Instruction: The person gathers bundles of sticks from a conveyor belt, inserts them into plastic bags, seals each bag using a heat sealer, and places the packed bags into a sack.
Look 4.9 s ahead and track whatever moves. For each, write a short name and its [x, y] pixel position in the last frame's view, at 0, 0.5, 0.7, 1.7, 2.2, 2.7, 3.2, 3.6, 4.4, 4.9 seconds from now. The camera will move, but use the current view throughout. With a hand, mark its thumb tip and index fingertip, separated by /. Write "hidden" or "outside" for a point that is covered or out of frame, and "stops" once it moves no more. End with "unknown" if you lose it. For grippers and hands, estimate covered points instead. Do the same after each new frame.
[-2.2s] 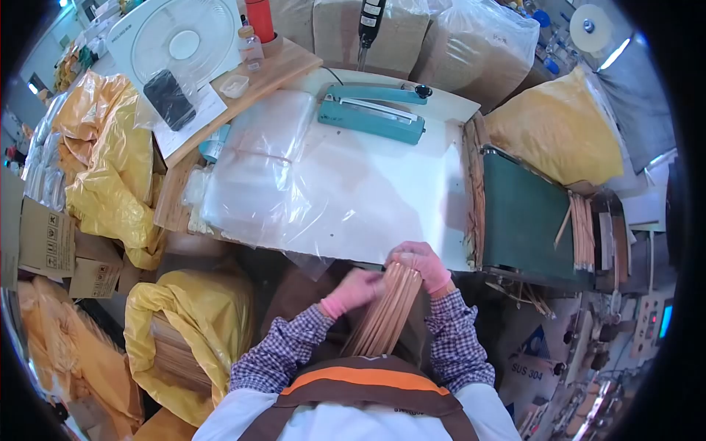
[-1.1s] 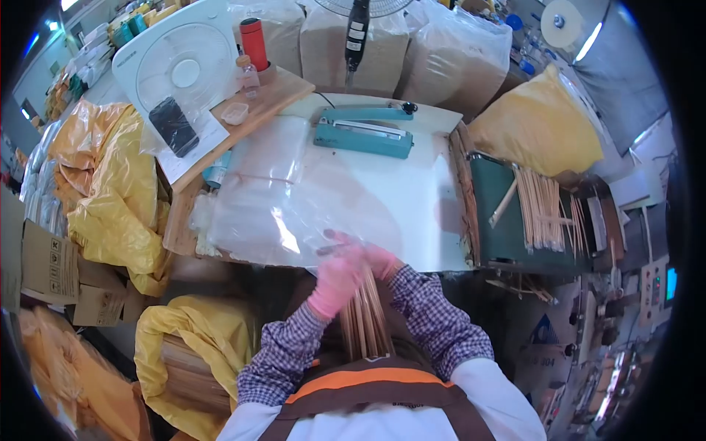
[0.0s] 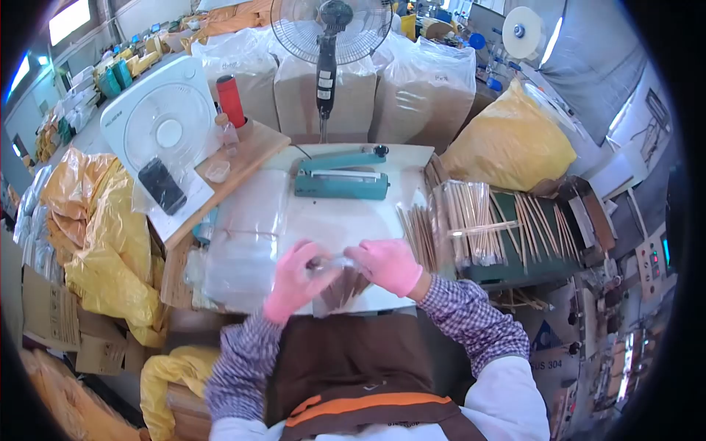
bundle of wooden sticks: [344, 286] [339, 239] [355, 227] [339, 219] [181, 435] [186, 398] hidden hidden hidden hidden
clear plastic bag: [340, 279] [340, 225] [356, 216] [339, 214] [185, 439] [188, 400] hidden hidden hidden hidden
bundle of wooden sticks: [469, 224] [469, 224] [469, 224] [469, 224] [469, 224] [469, 224] [469, 224] [419, 224] [372, 330] [370, 250]
left hand: [333, 281]/[322, 248] [348, 209]/[351, 207] [357, 193]/[361, 195] [338, 243]/[337, 217] [198, 430]/[196, 408] [185, 405]/[184, 406] [142, 388]/[130, 383] [351, 216]/[344, 204] [373, 342]/[368, 329] [368, 285]/[368, 240]
right hand: [360, 267]/[349, 248] [376, 139]/[382, 136] [353, 114]/[356, 110] [370, 178]/[379, 169] [310, 355]/[301, 353] [292, 373]/[285, 376] [374, 270]/[375, 259] [418, 230]/[448, 218] [371, 328]/[374, 312] [359, 272]/[383, 218]

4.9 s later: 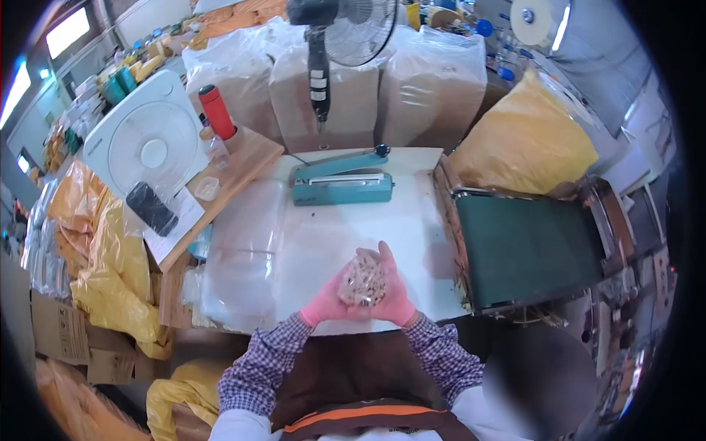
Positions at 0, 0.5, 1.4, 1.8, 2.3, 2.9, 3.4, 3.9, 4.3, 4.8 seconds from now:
bundle of wooden sticks: [363, 282] [349, 369] [348, 361] [344, 378] [374, 353] [363, 332] [364, 309] [385, 330] [371, 311] [358, 266]
clear plastic bag: hidden hidden [281, 289] [289, 310] [339, 367] [350, 335] [371, 327] [383, 324] [365, 304] [355, 245]
clear plastic bag: hidden hidden hidden hidden hidden [273, 177] [309, 271] stops
left hand: [365, 314]/[364, 267] [346, 355]/[348, 347] [261, 291]/[265, 292] [351, 352]/[350, 350] [351, 345]/[351, 330] [208, 178]/[202, 182] [384, 336]/[369, 291] [339, 300]/[335, 286] [347, 319]/[324, 271] [350, 223]/[356, 219]
right hand: [349, 309]/[377, 247] [326, 327]/[321, 328] [324, 314]/[322, 315] [328, 320]/[312, 307] [396, 359]/[409, 328] [409, 294]/[404, 296] [356, 341]/[347, 333] [395, 310]/[396, 242] [374, 304]/[373, 287] [381, 135]/[388, 134]

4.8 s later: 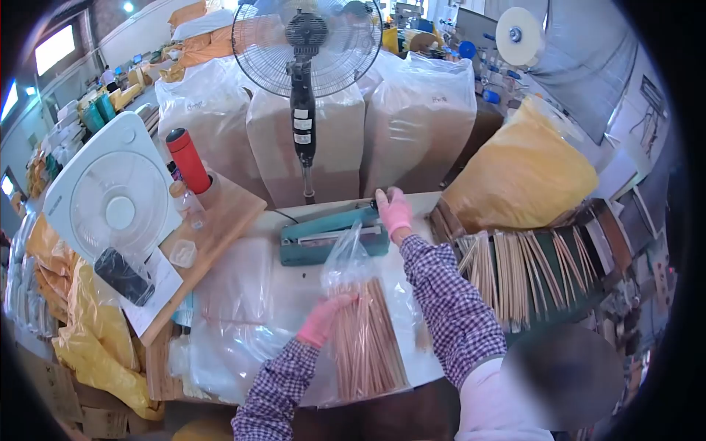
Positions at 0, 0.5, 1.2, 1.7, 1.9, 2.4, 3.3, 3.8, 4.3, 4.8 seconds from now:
bundle of wooden sticks: [364, 340] [346, 294] [353, 310] hidden outside hidden hidden hidden hidden hidden
clear plastic bag: [360, 320] [344, 284] [348, 302] hidden outside hidden hidden hidden hidden hidden
bundle of wooden sticks: [510, 278] [510, 278] [510, 278] [510, 278] [510, 278] [434, 300] [379, 330] [375, 331] [392, 315] [405, 388]
left hand: [353, 297]/[358, 289] [336, 255]/[341, 256] [338, 324]/[344, 309] unknown
right hand: [380, 188]/[387, 185] [372, 207]/[373, 206] [367, 273]/[366, 262] outside outside [406, 337]/[425, 317] [389, 332]/[415, 306] [438, 311]/[460, 293] [406, 311]/[420, 301] [408, 403]/[415, 378]

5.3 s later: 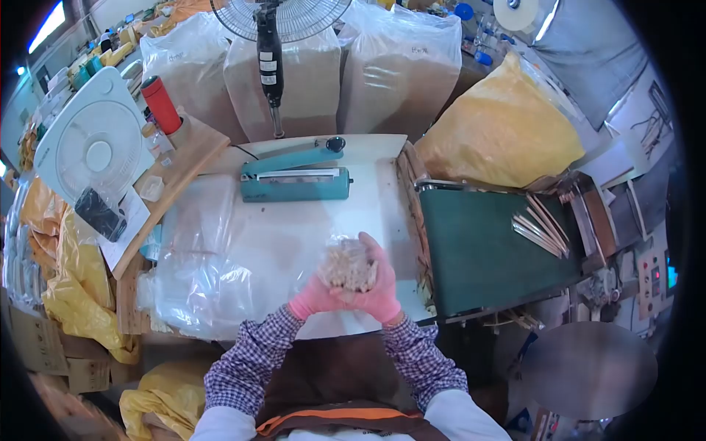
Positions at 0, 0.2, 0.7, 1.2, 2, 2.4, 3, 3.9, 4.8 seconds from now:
bundle of wooden sticks: [347, 268] [342, 328] [386, 384] [383, 378] [314, 374] [323, 375] [328, 372] [320, 410] [323, 410]
clear plastic bag: [342, 237] [342, 237] [409, 303] [413, 305] [265, 299] [297, 303] [282, 284] [275, 323] [321, 384]
left hand: [361, 304]/[358, 256] [346, 341]/[358, 300] [417, 330]/[410, 306] [381, 323]/[381, 317] [250, 285]/[242, 269] [331, 320]/[343, 309] [298, 286]/[304, 274] [255, 307]/[260, 310] [316, 411]/[322, 406]
right hand: [335, 295]/[364, 236] [330, 316]/[369, 264] [418, 337]/[410, 335] [378, 322]/[369, 318] [312, 316]/[305, 307] [310, 318]/[306, 310] [315, 313]/[306, 305] [310, 330]/[312, 331] [329, 386]/[333, 371]

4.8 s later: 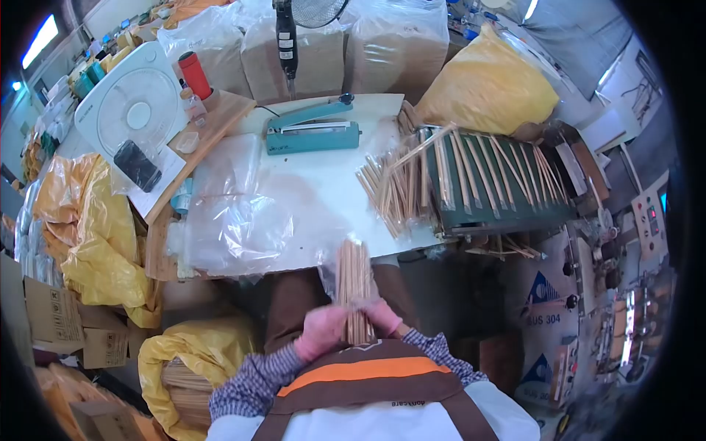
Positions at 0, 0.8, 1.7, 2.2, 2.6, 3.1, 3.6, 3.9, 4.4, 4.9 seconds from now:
bundle of wooden sticks: [354, 289] [321, 193] [325, 174] [314, 165] [308, 165] [222, 326] [178, 370] [196, 395] hidden hidden
clear plastic bag: [349, 276] [320, 177] [324, 161] [314, 157] [307, 159] [206, 313] [178, 370] [196, 395] hidden hidden
bundle of wooden sticks: [397, 187] [397, 187] [397, 187] [397, 187] [397, 187] [397, 187] [397, 187] [397, 187] [397, 187] [411, 148]
left hand: [344, 317]/[350, 309] [307, 136]/[306, 134] [325, 145]/[331, 146] [308, 156]/[315, 159] [309, 181]/[314, 169] [214, 326]/[206, 319] [194, 368]/[182, 363] [194, 388]/[189, 388] [202, 372]/[193, 368] [319, 197]/[313, 189]
right hand: [354, 299]/[355, 291] [341, 171]/[360, 120] [327, 72]/[330, 72] [343, 103]/[341, 106] [353, 116]/[357, 114] [236, 281]/[228, 288] [260, 329]/[254, 334] [283, 301]/[276, 303] [319, 257]/[315, 252] [384, 164]/[415, 150]

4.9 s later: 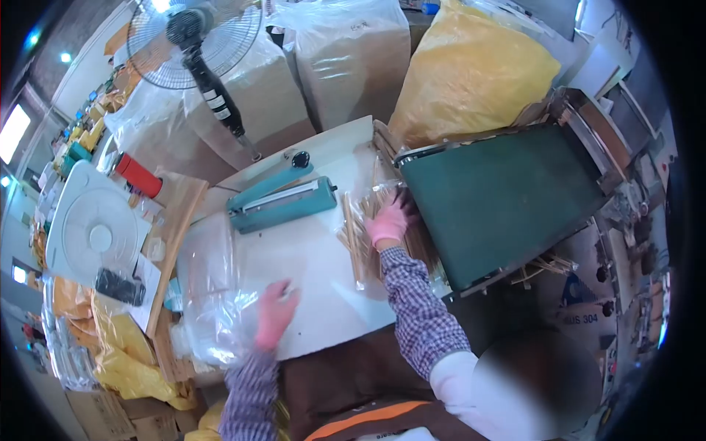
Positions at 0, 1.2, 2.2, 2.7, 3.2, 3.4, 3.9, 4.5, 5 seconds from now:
bundle of wooden sticks: [381, 234] [331, 304] [354, 378] [345, 373] [336, 384] [338, 376] [343, 388] [312, 372] [297, 343]
clear plastic bag: [221, 322] [221, 322] [231, 322] [239, 336] [230, 339] [233, 334] [248, 363] [295, 401] [256, 360]
left hand: [295, 293]/[288, 282] [330, 347]/[316, 287] [267, 337]/[263, 339] [219, 345]/[223, 342] [266, 349]/[268, 345] [251, 342]/[260, 344] [322, 376]/[321, 368] [284, 379]/[279, 364] [278, 360]/[248, 323]
right hand: [366, 220]/[399, 190] [320, 353]/[321, 270] [303, 347]/[302, 349] [288, 342]/[290, 335] [270, 355]/[268, 348] [289, 346]/[285, 340] [297, 347]/[284, 339] [294, 395]/[280, 372] [275, 329]/[261, 318]

